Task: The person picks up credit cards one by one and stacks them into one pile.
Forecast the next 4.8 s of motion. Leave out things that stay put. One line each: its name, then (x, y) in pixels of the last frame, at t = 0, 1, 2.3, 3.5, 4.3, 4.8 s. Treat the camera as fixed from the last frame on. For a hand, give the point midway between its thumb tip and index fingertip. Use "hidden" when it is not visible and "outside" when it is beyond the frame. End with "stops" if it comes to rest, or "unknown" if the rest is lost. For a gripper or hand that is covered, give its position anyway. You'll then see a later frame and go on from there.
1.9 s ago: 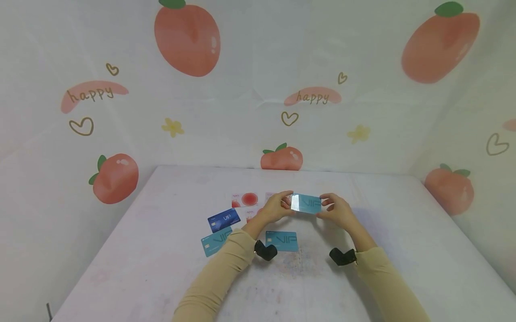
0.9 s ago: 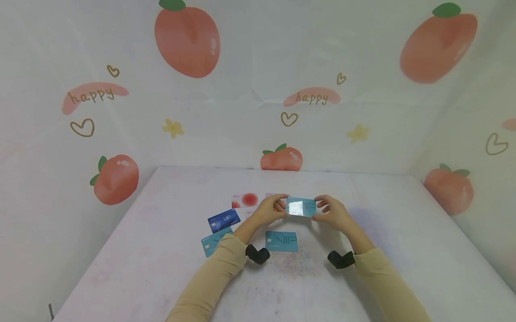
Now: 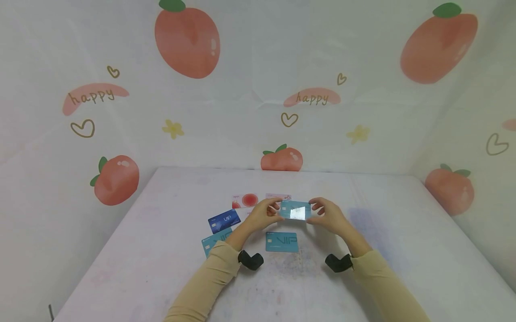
teal VIP card: (296, 210) (289, 213) (283, 220) (281, 227) (281, 232) (281, 235)
left hand: (282, 210) (274, 213) (267, 221) (266, 229) (266, 234) (265, 237)
right hand: (307, 213) (300, 216) (293, 222) (292, 229) (292, 234) (292, 237)

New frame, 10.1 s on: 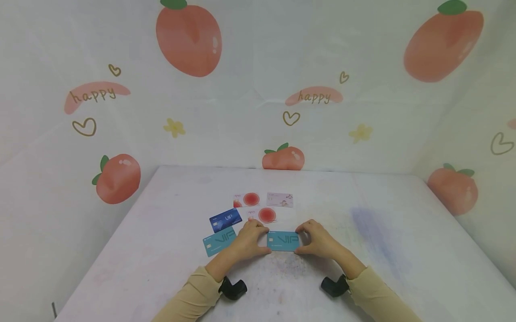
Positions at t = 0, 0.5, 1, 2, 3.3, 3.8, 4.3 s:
left hand: (268, 243) (268, 242) (266, 240) (250, 223) stops
right hand: (294, 245) (293, 245) (294, 240) (284, 220) (271, 215) stops

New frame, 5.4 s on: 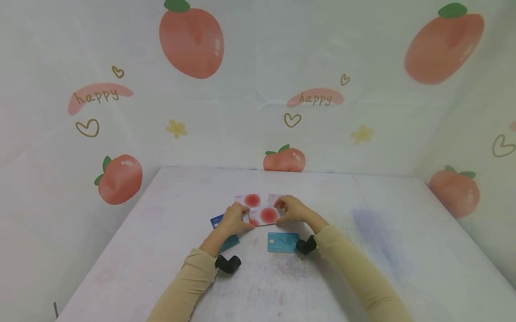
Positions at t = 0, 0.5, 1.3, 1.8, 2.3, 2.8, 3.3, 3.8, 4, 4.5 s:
pale pink card with red circle: (264, 216) (266, 214) (269, 213) (271, 214) (273, 216) (276, 218) (277, 220) (278, 222) stops
left hand: (250, 220) (252, 218) (256, 217) (258, 217) (259, 218) (260, 221) (262, 223) (263, 225) stops
right hand: (274, 217) (276, 216) (280, 214) (283, 216) (285, 217) (287, 219) (288, 222) (290, 223) stops

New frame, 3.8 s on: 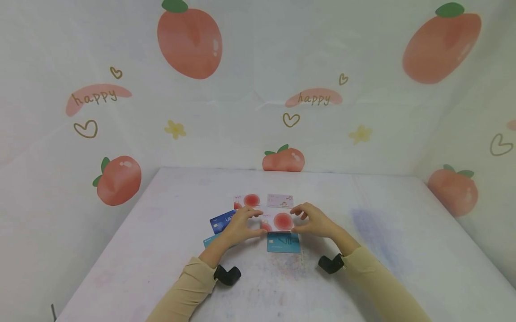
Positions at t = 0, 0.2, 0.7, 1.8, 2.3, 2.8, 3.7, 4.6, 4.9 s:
pale pink card with red circle: (277, 222) (278, 223) (279, 225) (281, 228) (281, 230) (281, 232) (282, 235) stops
left hand: (262, 225) (263, 225) (264, 228) (266, 231) (266, 233) (267, 234) (267, 238) stops
right hand: (289, 223) (290, 224) (291, 227) (293, 231) (293, 232) (294, 234) (295, 238) stops

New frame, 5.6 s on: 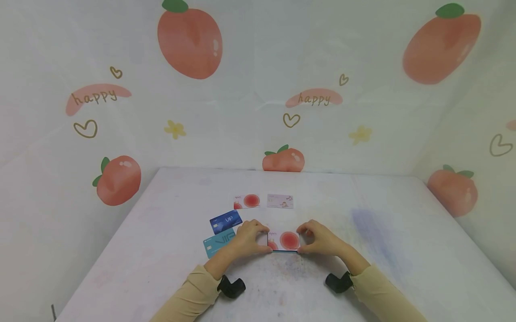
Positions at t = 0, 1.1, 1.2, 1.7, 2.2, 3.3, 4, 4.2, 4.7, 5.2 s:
left hand: (269, 243) (269, 244) (269, 244) (269, 244) (269, 244) (268, 245) (269, 245) (268, 245) (267, 242) (266, 231)
right hand: (296, 244) (296, 245) (296, 245) (296, 246) (296, 246) (296, 246) (295, 246) (296, 245) (296, 241) (298, 231)

